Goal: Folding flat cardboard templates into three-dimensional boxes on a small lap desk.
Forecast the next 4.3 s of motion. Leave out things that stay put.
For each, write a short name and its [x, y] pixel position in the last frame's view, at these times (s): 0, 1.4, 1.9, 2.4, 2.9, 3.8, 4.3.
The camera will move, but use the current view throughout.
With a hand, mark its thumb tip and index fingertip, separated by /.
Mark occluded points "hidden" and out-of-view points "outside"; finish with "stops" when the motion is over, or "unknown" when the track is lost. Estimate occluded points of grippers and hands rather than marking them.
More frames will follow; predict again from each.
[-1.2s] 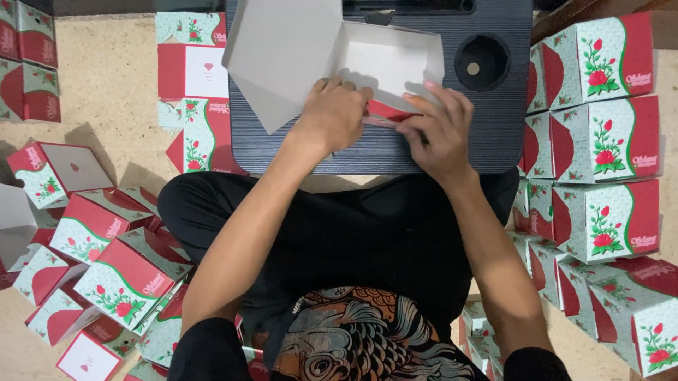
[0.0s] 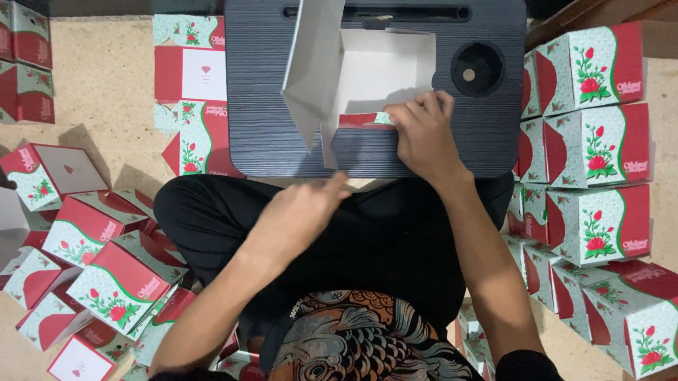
red and white rose-print cardboard box: [379, 80] [364, 96] [368, 100] [364, 100] [347, 102] [352, 98] [355, 97]
left hand: [342, 191]/[343, 172] [336, 129]/[338, 105] [279, 105]/[270, 69] [303, 97]/[303, 50] [309, 90]/[293, 55] [322, 141]/[314, 104] [328, 148]/[321, 114]
right hand: [394, 118]/[384, 112] [349, 160]/[341, 125] [440, 64]/[492, 17] [403, 87]/[407, 82] [402, 109]/[403, 54] [384, 148]/[383, 97] [389, 135]/[379, 113]

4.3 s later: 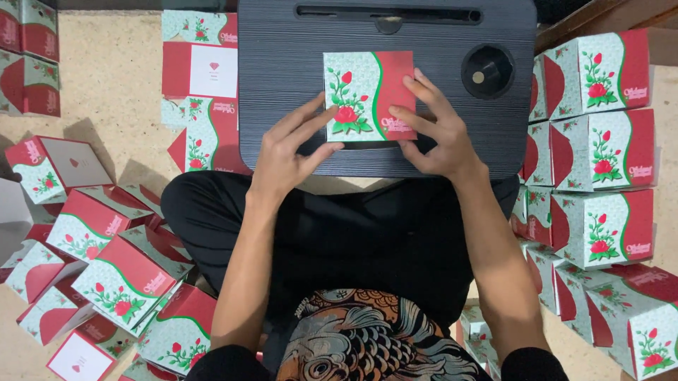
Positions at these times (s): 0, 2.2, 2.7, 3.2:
red and white rose-print cardboard box: [369, 96] hidden [42, 336] [42, 336]
right hand: [400, 135]/[391, 113] [395, 149]/[384, 148] stops

